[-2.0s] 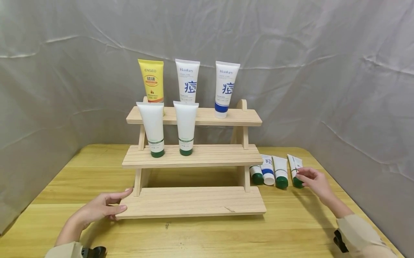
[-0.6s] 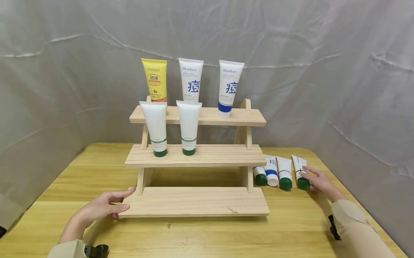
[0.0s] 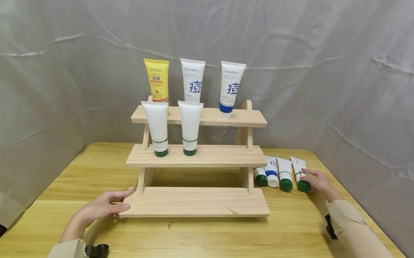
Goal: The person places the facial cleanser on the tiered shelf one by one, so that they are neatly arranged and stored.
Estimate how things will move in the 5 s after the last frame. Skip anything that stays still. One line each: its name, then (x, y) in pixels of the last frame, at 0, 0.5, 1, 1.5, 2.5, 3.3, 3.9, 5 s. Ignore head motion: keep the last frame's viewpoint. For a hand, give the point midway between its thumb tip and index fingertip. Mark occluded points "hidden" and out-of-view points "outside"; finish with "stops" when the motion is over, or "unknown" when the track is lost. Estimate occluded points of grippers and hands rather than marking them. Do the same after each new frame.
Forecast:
white tube with green cap and vertical stripe: (301, 174) (301, 171) (306, 162) (309, 154) (291, 146) (270, 134) (244, 130) (228, 129)
right hand: (303, 173) (303, 173) (306, 162) (308, 157) (291, 145) (270, 137) (243, 132) (227, 133)

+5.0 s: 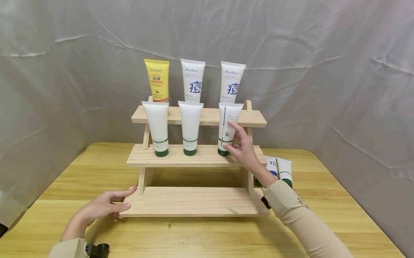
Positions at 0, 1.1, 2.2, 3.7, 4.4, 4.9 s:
right hand: (227, 133) (238, 146) (266, 161) (289, 163) (288, 167) (285, 170)

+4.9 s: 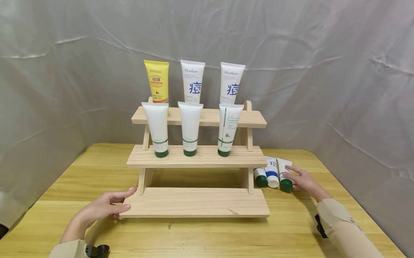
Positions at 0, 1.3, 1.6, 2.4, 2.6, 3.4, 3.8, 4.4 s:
plain white tube with green cap: (285, 175) (294, 172) (298, 169) (300, 166) (300, 164) (283, 162) (269, 164) (248, 168)
right hand: (286, 170) (293, 170) (296, 167) (299, 162) (299, 160) (283, 160) (270, 163) (247, 168)

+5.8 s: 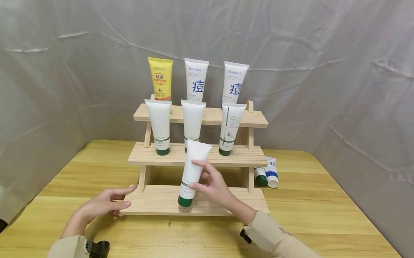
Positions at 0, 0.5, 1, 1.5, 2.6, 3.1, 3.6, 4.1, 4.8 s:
plain white tube with green cap: (193, 173) (176, 172) (164, 173) (157, 174) (153, 177) stops
right hand: (192, 174) (175, 173) (163, 173) (155, 177) (167, 185) (184, 182) (201, 185) (222, 184) (251, 186)

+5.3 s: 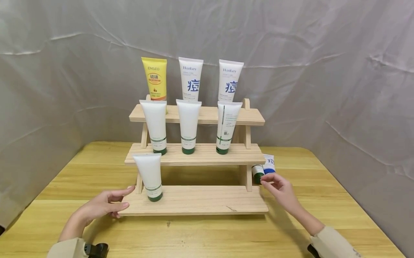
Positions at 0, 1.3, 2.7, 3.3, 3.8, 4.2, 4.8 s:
white and blue cleanser tube: (268, 166) (268, 166) (269, 171) (272, 169) (280, 161) stops
right hand: (263, 181) (271, 166) (269, 166) (272, 167) (280, 159) stops

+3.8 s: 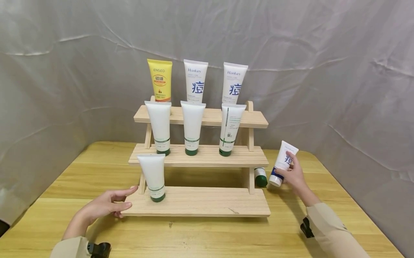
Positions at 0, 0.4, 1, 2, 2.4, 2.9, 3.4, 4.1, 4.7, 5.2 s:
white and blue cleanser tube: (283, 164) (286, 163) (284, 164) (260, 168) (241, 171) (219, 171) (201, 173) (189, 173) stops
right hand: (283, 161) (283, 160) (284, 162) (259, 169) (239, 172) (219, 173) (200, 175) (187, 176) (188, 181) (197, 181)

